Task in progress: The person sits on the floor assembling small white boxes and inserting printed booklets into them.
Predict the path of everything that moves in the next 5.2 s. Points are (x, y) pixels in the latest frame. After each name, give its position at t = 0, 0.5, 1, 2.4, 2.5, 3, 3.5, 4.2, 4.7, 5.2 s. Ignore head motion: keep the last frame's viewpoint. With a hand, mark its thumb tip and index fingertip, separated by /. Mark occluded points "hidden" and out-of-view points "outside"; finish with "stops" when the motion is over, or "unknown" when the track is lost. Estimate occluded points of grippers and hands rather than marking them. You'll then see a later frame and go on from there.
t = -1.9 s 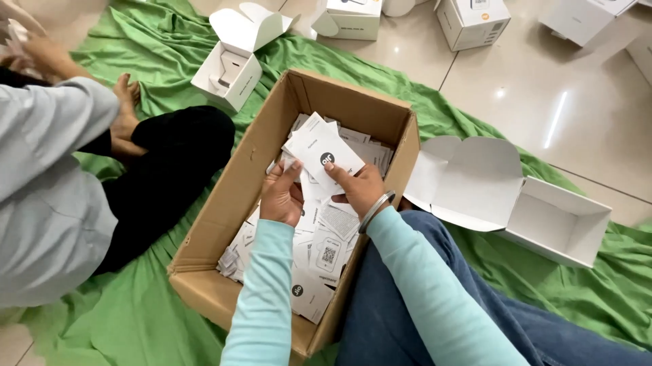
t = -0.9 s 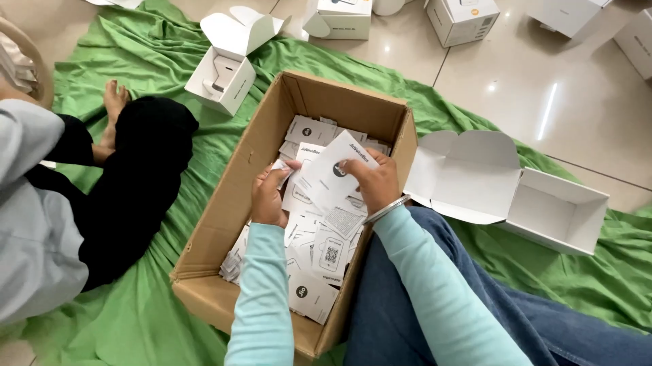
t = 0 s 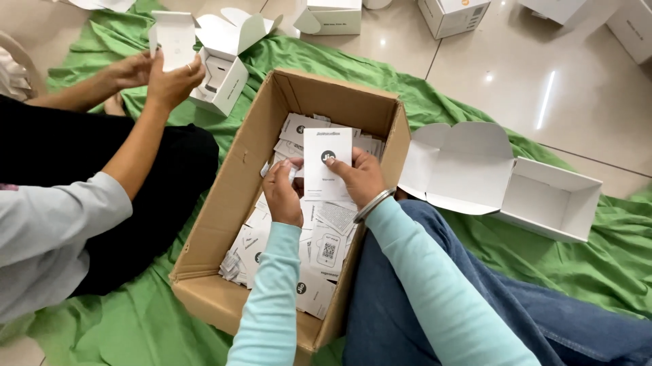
white printed Jio booklets: (327, 163) (389, 154) (584, 175) (524, 201) (523, 203) (525, 204) (588, 233) stops
left hand: (289, 162)/(300, 163) (346, 150)/(350, 147) (588, 161)/(587, 156) (527, 190)/(524, 185) (526, 190)/(523, 186) (529, 195)/(526, 185) (614, 204)/(607, 206) outside outside outside
right hand: (329, 162)/(328, 155) (397, 152)/(394, 143) (602, 177)/(588, 175) (543, 203)/(527, 191) (538, 200)/(528, 187) (542, 201)/(534, 189) outside outside outside outside

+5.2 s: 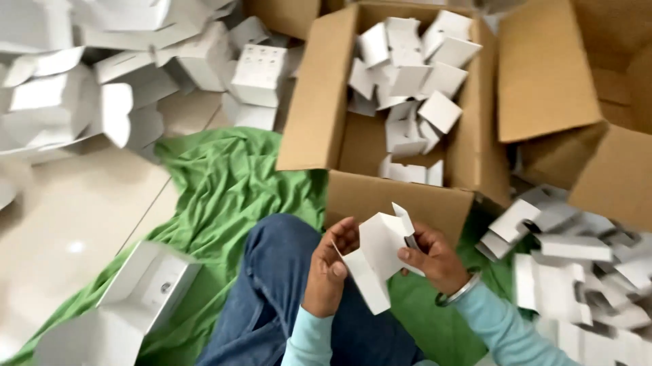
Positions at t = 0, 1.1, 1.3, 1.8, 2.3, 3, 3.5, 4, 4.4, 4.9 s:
white cardboard insert with slot: (379, 254) (146, 281) (150, 283) (161, 283) (165, 278) (170, 288) stops
white folded cardboard insert with round hole: (404, 134) (404, 134) (404, 134) (404, 134) (404, 134) (404, 134) (404, 134) (410, 143) (342, 152) (94, 300)
left hand: (332, 252)/(350, 219) (25, 328)/(58, 309) (20, 336)/(69, 314) (98, 304)/(108, 297) (145, 306)/(136, 292) (282, 191)/(282, 195) (394, 157)/(389, 150) (383, 149)/(376, 143) (283, 174)/(284, 160) (103, 290)/(111, 275)
right hand: (398, 251)/(388, 234) (124, 304)/(130, 252) (118, 311)/(136, 266) (139, 299)/(143, 280) (151, 297)/(136, 277) (307, 179)/(306, 174) (397, 161)/(406, 149) (409, 152)/(411, 148) (366, 172)/(371, 165) (157, 328)/(126, 330)

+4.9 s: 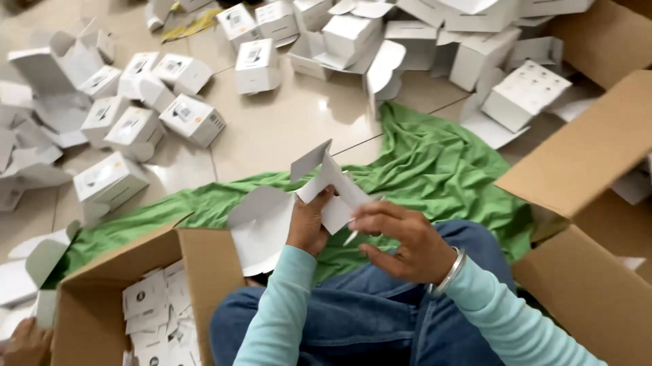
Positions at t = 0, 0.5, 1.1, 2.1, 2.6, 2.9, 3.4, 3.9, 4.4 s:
white product box with flap lid: (280, 222) (280, 222) (280, 222) (290, 207) (297, 203) (303, 202) (300, 203) (316, 213) (310, 220)
white folded cardboard insert with round hole: (331, 191) (314, 189) (332, 178) (317, 208) (320, 207) (323, 206) (312, 208) (322, 220) (322, 220)
left hand: (326, 187)/(330, 180) (299, 187)/(304, 183) (286, 198)/(288, 199) (288, 201)/(290, 214) (306, 205)/(289, 213) (307, 211)/(281, 211) (316, 212)/(276, 206) (329, 228)/(296, 194) (309, 217)/(272, 193)
right hand: (373, 244)/(364, 229) (341, 206)/(359, 134) (328, 212)/(337, 143) (316, 227)/(294, 175) (322, 217)/(314, 187) (326, 211)/(333, 192) (324, 210)/(324, 207) (338, 204)/(339, 195) (332, 215)/(342, 211)

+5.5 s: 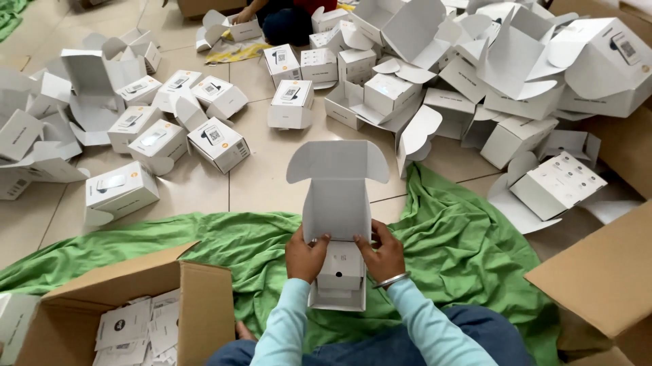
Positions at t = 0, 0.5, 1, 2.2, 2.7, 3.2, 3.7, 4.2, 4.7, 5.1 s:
white product box with flap lid: (338, 259) (337, 270) (341, 270) (344, 263) (346, 266) (347, 259) (342, 267) (338, 244) (341, 256) (338, 253)
left hand: (326, 236)/(316, 226) (318, 264)/(319, 251) (330, 265)/(321, 251) (322, 270)/(321, 261) (322, 271)/(320, 269) (209, 254)/(212, 251) (297, 271)/(305, 273) (298, 246)/(310, 244) (326, 262)/(317, 254) (325, 255)/(312, 262)
right hand: (355, 239)/(365, 222) (358, 271)/(360, 250) (362, 271)/(367, 251) (370, 265)/(374, 252) (367, 269)/(371, 268) (371, 269)/(372, 261) (394, 252)/(390, 260) (377, 228)/(360, 233) (355, 257)/(366, 248) (357, 253)/(363, 248)

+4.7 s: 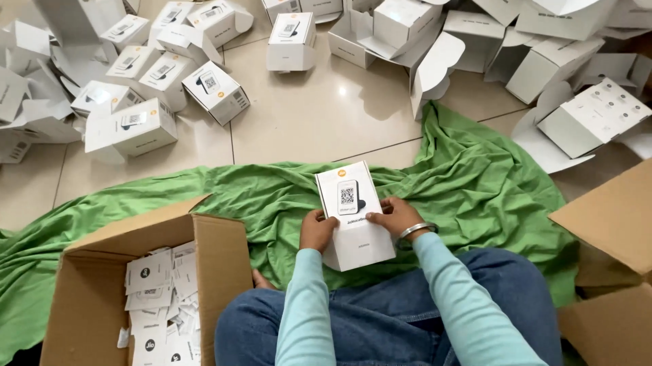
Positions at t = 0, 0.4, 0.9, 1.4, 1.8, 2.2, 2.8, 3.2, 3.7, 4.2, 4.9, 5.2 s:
white product box with flap lid: (352, 213) (349, 210) (351, 224) (313, 78) outside stops
white product box with brown spot inside: (591, 119) (591, 119) (591, 119) (591, 119) (591, 119) (591, 119) (591, 119) (591, 119) (591, 119) outside (505, 179) (385, 242)
left hand: (337, 219)/(328, 211) (336, 212)/(324, 219) (332, 215)/(324, 223) (256, 121)/(262, 140) (304, 155)/(308, 171) (381, 188)/(380, 198) (444, 197)/(435, 193) (473, 179)/(466, 174) (532, 164)/(511, 134) (544, 145)/(540, 133) (351, 204)/(349, 194) (281, 221)/(283, 200)
right hand: (367, 214)/(378, 205) (369, 210)/(376, 205) (368, 217)/(360, 218) (351, 88)/(350, 101) (310, 175)/(321, 159) (400, 205)/(401, 201) (432, 196)/(430, 192) (462, 178)/(464, 174) (512, 163)/(537, 169) (540, 168)/(563, 172) (397, 231)/(398, 224) (358, 259)/(357, 249)

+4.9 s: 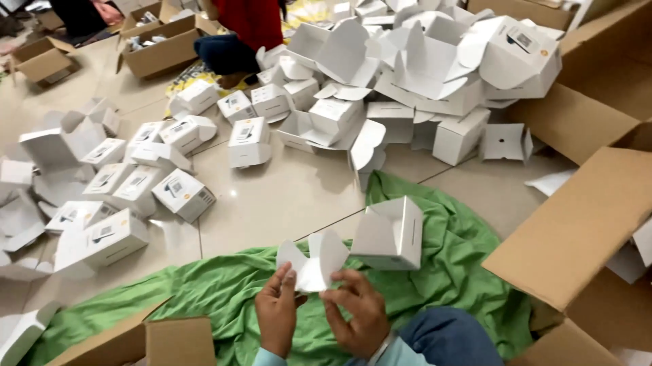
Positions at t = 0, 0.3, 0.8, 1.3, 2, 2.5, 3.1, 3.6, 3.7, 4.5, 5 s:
white product box with brown spot inside: (372, 242) (318, 301) (314, 280) (299, 294) (304, 298) (300, 299) (298, 304) (301, 299) (298, 299) (298, 318) (298, 318)
left hand: (295, 275)/(294, 265) (229, 308)/(230, 285) (222, 315)/(204, 299) (244, 293)/(220, 278) (303, 316)/(254, 297) (292, 316)/(254, 304) (297, 304)/(274, 284) (320, 305)/(286, 270) (320, 300)/(284, 268) (299, 295)/(310, 302) (427, 285)/(431, 289)
right hand: (331, 298)/(330, 291) (304, 336)/(301, 325) (320, 319)/(316, 271) (327, 320)/(320, 317) (337, 317)/(327, 313) (323, 319)/(315, 317) (313, 314)/(312, 292) (322, 303)/(330, 282) (320, 297)/(327, 269) (346, 269)/(348, 257) (447, 287)/(447, 265)

